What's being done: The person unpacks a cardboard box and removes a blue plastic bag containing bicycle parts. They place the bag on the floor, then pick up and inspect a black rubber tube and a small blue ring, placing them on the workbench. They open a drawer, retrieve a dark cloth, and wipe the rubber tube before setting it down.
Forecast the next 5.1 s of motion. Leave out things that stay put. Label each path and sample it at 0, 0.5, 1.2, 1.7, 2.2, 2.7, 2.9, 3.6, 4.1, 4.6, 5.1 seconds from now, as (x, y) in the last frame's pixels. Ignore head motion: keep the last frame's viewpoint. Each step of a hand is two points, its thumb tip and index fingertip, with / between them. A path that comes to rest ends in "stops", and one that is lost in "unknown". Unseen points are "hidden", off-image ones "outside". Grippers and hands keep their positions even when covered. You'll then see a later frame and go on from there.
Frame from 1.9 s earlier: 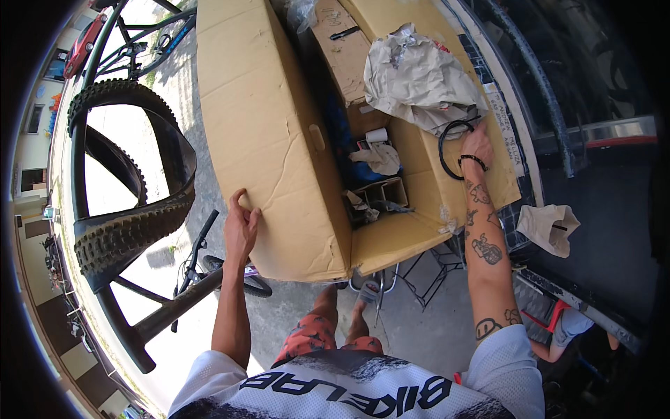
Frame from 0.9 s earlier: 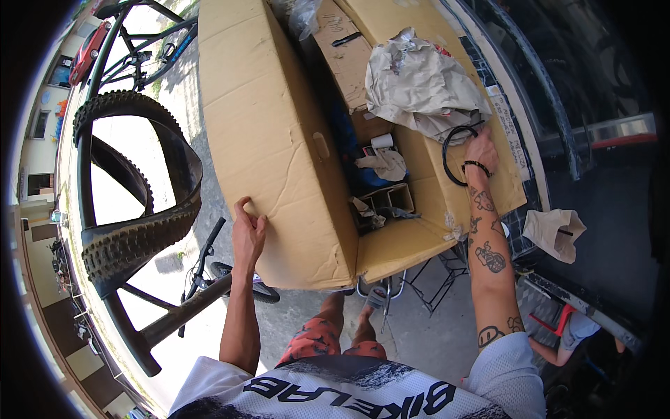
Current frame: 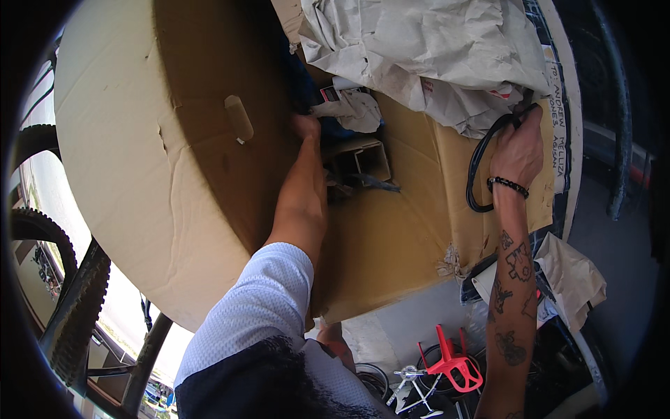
blue plastic rice sack: (316, 105) (334, 124) (327, 112) (286, 137) hidden hidden outside hidden outside hidden outside
coiled black cable loop: (492, 162) (507, 203) (503, 179) (482, 146) (481, 138) (497, 327) (442, 360) (378, 350) (409, 284) hidden hidden
small crumpled brown paper scrap: (351, 109) (351, 109) (351, 109) (375, 141) (406, 240) (409, 242) (406, 230) (420, 245) (481, 241) hidden hidden
left hand: (308, 108)/(299, 107) (310, 100)/(301, 103) (316, 101)/(311, 107) (343, 137)/(332, 148) (345, 262)/(325, 265) (351, 231)/(321, 237) (343, 222)/(317, 221) (375, 255)/(332, 241) unknown
right hand: (512, 122)/(523, 114) (519, 145)/(529, 135) (522, 118)/(528, 117) (505, 105)/(515, 104) (489, 107)/(506, 99) (530, 325)/(535, 310) (461, 357)/(461, 351) (378, 346)/(380, 333) (424, 267)/(452, 249) (460, 274)/(421, 257) (487, 338)/(490, 300)

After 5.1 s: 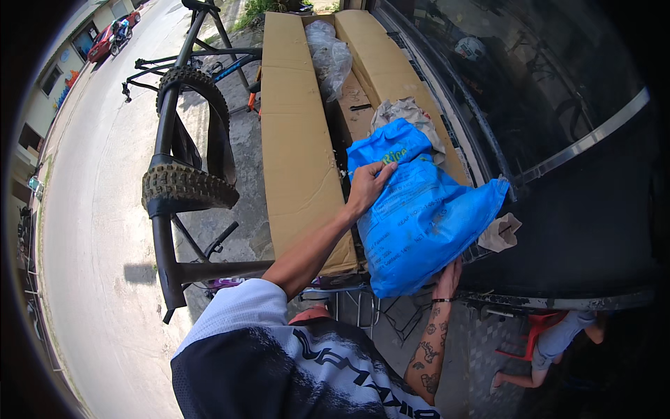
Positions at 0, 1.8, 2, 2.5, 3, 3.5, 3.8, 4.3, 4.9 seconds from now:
blue plastic rice sack: (417, 209) (430, 238) (433, 242) (448, 284) (452, 395) outside outside outside outside
large cardboard box: (340, 136) (340, 136) (340, 136) (362, 162) (407, 161) (446, 247) (477, 330) (477, 330) hidden
left hand: (394, 165)/(382, 181) (452, 303)/(437, 294) (443, 307)/(434, 295) (280, 207)/(284, 212) (386, 224)/(388, 213) (398, 260)/(397, 256) (459, 387)/(460, 383) outside outside
right hand: (454, 254)/(450, 247) (447, 262)/(461, 273) (451, 267)/(461, 276) (460, 345)/(462, 342) outside outside outside outside outside

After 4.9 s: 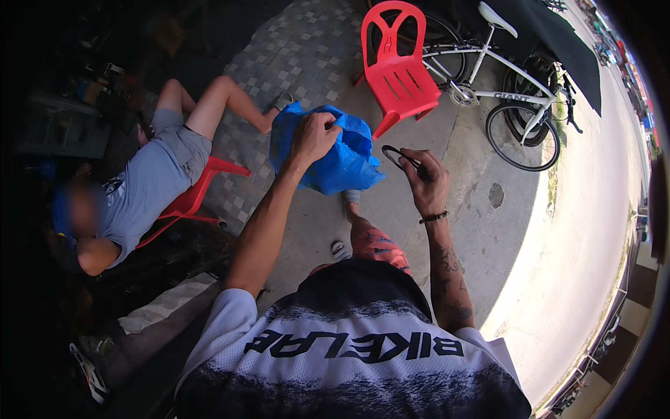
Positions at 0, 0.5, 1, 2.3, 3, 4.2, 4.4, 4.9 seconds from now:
blue plastic rice sack: (330, 152) outside outside outside outside outside outside outside
red plastic chair: (398, 71) (398, 71) (395, 61) hidden hidden outside hidden hidden
clear plastic container with pink label: hidden hidden hidden (148, 32) (148, 32) (150, 30) (150, 2) hidden
left hand: (341, 125)/(333, 128) outside outside outside outside (156, 29)/(159, 31) (159, 4)/(158, 6) outside
right hand: (404, 162)/(406, 154) outside outside outside outside outside outside outside

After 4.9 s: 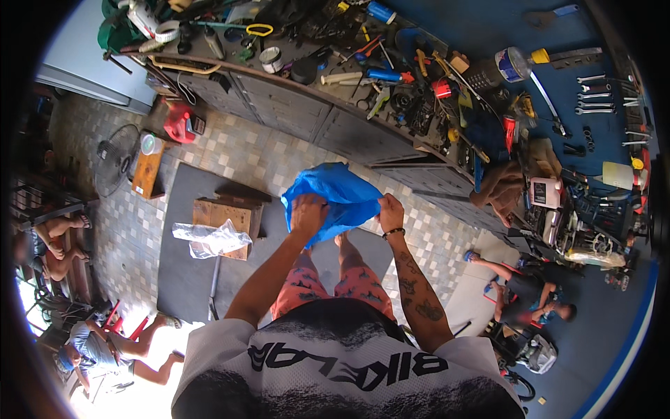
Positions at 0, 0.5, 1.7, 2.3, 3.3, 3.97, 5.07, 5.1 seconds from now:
blue plastic rice sack: (335, 201) (377, 189) (427, 210) (442, 211) (444, 212) (423, 210) (352, 200) (352, 199)
small red packet with wire coil: (443, 89) (443, 89) (427, 78) (412, 210) hidden hidden hidden hidden
left hand: (324, 213)/(320, 197) (322, 194)/(315, 191) (414, 65)/(413, 62) (409, 201)/(412, 201) (430, 223)/(422, 214) (400, 232)/(407, 228) (320, 236)/(330, 231) (318, 236)/(327, 231)
right hand: (380, 196)/(378, 205) (424, 211)/(421, 218) (445, 239)/(440, 242) (463, 226)/(455, 232) (474, 234)/(466, 240) (445, 234)/(447, 240) (378, 181)/(380, 178) (378, 180)/(380, 178)

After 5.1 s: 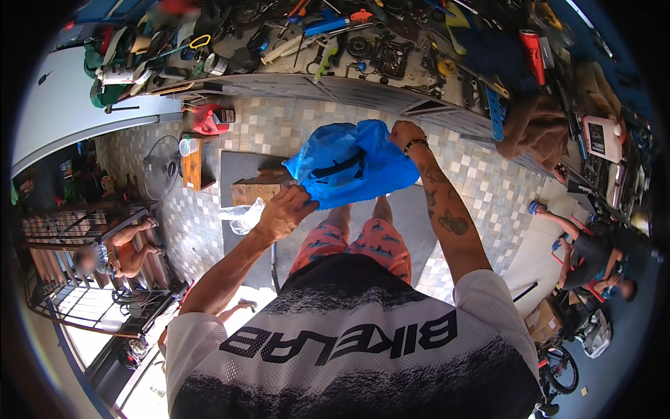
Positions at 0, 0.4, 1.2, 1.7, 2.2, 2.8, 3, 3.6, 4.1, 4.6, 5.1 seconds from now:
blue plastic rice sack: (351, 164) (352, 166) (351, 143) (375, 148) (400, 158) (382, 165) (369, 172) (335, 195) (311, 204) (309, 191) (294, 186)
red soda can: (534, 54) (534, 54) (524, 45) (516, 70) (508, 124) hidden hidden hidden hidden hidden hidden
left hand: (306, 212)/(315, 206) (285, 208)/(292, 201) (317, 191)/(320, 188) (339, 202)/(341, 200) (363, 212)/(368, 209) (368, 227)/(371, 226) (364, 236)/(366, 233) (335, 241)/(335, 240) (303, 240)/(305, 239) (312, 240)/(314, 237) (298, 246)/(298, 244)
right hand: (389, 135)/(393, 131) (412, 137)/(416, 132) (521, 58)/(537, 41) (508, 88)/(538, 53) (507, 116)/(511, 104) (507, 52)/(511, 46) (509, 50)/(511, 44) (519, 44)/(517, 36) (507, 73)/(503, 61) (453, 86)/(447, 72) (427, 94)/(417, 80)

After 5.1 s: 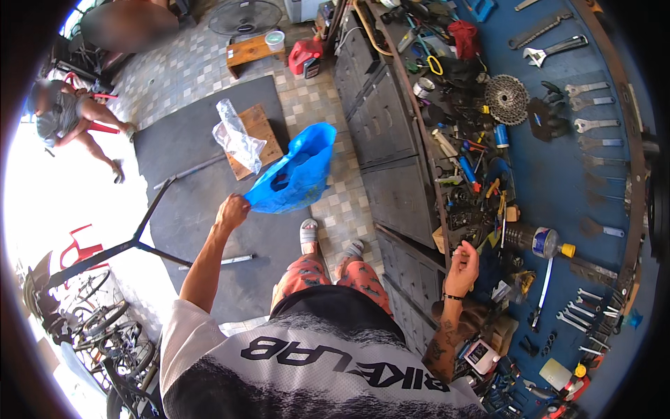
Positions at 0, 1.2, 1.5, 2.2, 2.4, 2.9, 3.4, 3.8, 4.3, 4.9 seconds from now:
blue plastic rice sack: (295, 173) (282, 179) stops
black cloth: (461, 75) (461, 75) (461, 75) (461, 75) (447, 70) (497, 137) hidden hidden hidden hidden
bundle of thin dark spokes: hidden hidden hidden hidden hidden hidden hidden (464, 81) (474, 80) (492, 96)
left hand: (247, 208)/(249, 206) (238, 213)/(240, 201) (248, 202)/(242, 189) (297, 207)/(295, 221) (274, 243)/(278, 253) (295, 241)/(297, 250) (307, 177)/(303, 184) (293, 176)/(292, 183) (297, 145)/(296, 153) (470, 120)/(461, 129)
right hand: (459, 252)/(464, 243) (459, 251)/(464, 242) (453, 255)/(459, 246) (464, 106)/(471, 104) (451, 80)/(461, 68) (504, 154)/(514, 146) (444, 87)/(465, 82) (443, 90)/(466, 87) (470, 84)/(470, 88) (492, 110)/(485, 120)

